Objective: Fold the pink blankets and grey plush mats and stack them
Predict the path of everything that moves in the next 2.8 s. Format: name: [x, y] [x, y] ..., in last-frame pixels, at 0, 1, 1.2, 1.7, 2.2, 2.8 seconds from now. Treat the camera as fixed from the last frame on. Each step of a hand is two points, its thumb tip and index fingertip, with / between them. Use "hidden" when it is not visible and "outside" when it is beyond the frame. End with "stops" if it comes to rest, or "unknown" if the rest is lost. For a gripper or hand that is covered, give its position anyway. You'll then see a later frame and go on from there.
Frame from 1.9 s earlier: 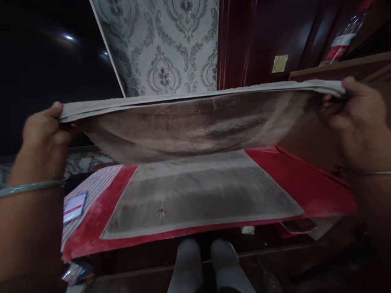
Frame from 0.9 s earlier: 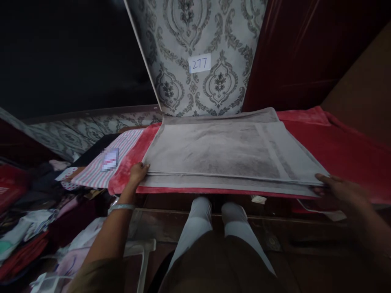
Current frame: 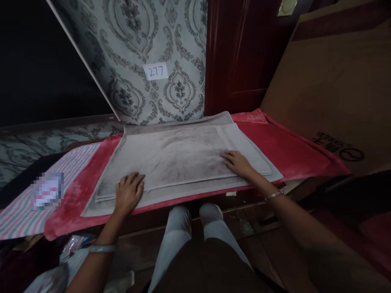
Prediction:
grey plush mat with pale stripe: [182, 160] [179, 160] [180, 162] [185, 162] [186, 164] [190, 159]
left hand: [141, 182]/[144, 175] [201, 145]/[202, 140] [198, 140]/[198, 135] [200, 142]/[203, 137] [199, 141]/[195, 135] [142, 138]/[139, 139]
right hand: [225, 161]/[220, 155] [214, 139]/[210, 136] [213, 130]/[210, 127] [203, 126]/[203, 127] [205, 135]/[205, 130] [212, 130]/[209, 129]

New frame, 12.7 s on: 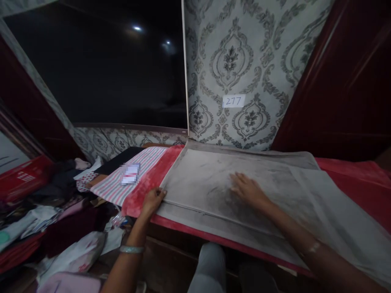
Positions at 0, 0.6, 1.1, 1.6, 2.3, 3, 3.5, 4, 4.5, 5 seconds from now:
grey plush mat with pale stripe: [247, 194] [231, 189] [225, 191] [219, 186] [250, 186] [270, 195] [274, 197] [270, 193] [270, 194] [276, 195]
right hand: [232, 189]/[230, 177] [196, 154]/[196, 150] [191, 151]/[193, 153] [192, 152]/[191, 153] [221, 137]/[222, 138] [240, 152]/[240, 148] [248, 155]/[246, 153] [238, 156]/[239, 148] [238, 169]/[239, 165] [264, 188]/[264, 191]

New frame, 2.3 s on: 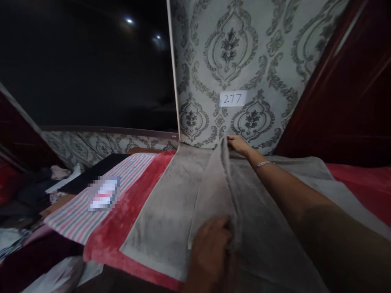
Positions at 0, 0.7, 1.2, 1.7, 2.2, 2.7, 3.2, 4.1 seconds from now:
grey plush mat with pale stripe: [263, 216] [287, 222] [289, 221] [286, 219] [284, 219] [294, 222] [300, 222] [309, 228]
left hand: [223, 247]/[232, 240] [268, 258]/[284, 253] [293, 270]/[291, 271] [228, 212]/[226, 194] [233, 225]/[223, 202] [218, 215]/[219, 201] [218, 216]/[212, 198] [211, 249]/[220, 219]
right hand: [219, 143]/[220, 144] [242, 160]/[241, 155] [250, 163]/[248, 160] [239, 165]/[240, 155] [240, 183]/[240, 175] [276, 209]/[275, 213] [272, 209]/[274, 215] [277, 222]/[278, 220]

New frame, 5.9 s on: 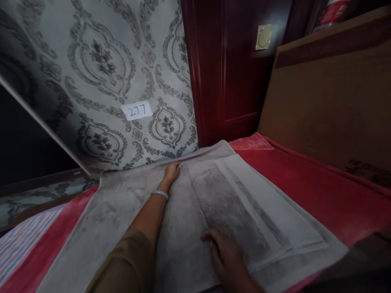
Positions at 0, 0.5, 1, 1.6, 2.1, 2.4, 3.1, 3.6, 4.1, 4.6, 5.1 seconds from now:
grey plush mat with pale stripe: [214, 216] [214, 216] [213, 215] [211, 210] [215, 212] [209, 214] [184, 228] [184, 226] [187, 221] [188, 218] [186, 222]
left hand: [179, 167]/[181, 165] [184, 168]/[185, 167] [194, 178]/[189, 170] [208, 216]/[198, 197] [211, 224]/[203, 202] [212, 227]/[203, 204] [153, 205]/[168, 200] [160, 205]/[160, 182] [163, 207]/[162, 191] [160, 211]/[162, 192] [159, 227]/[164, 214]
right hand: [211, 244]/[201, 241] [214, 249]/[203, 243] [218, 251]/[207, 245] [295, 215]/[290, 204] [294, 212]/[298, 217] [290, 213]/[287, 209] [171, 262]/[161, 246] [174, 281]/[155, 249] outside/[153, 272] [189, 273]/[184, 239] [188, 274]/[183, 240]

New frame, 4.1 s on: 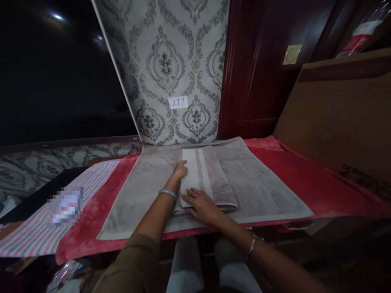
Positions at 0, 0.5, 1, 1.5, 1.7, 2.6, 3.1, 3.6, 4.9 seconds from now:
left hand: [187, 170]/[187, 161] [185, 172]/[186, 162] [185, 178]/[188, 173] [182, 178]/[186, 174] [186, 180]/[188, 175] [202, 189]/[197, 175] [202, 190]/[197, 176] [191, 185]/[190, 174] [199, 156]/[194, 153]
right hand: [189, 208]/[183, 195] [203, 202]/[201, 187] [202, 202]/[200, 187] [202, 203]/[200, 189] [206, 203]/[201, 190] [199, 164]/[200, 158] [196, 160]/[197, 154] [197, 179]/[195, 171] [200, 194]/[196, 182]

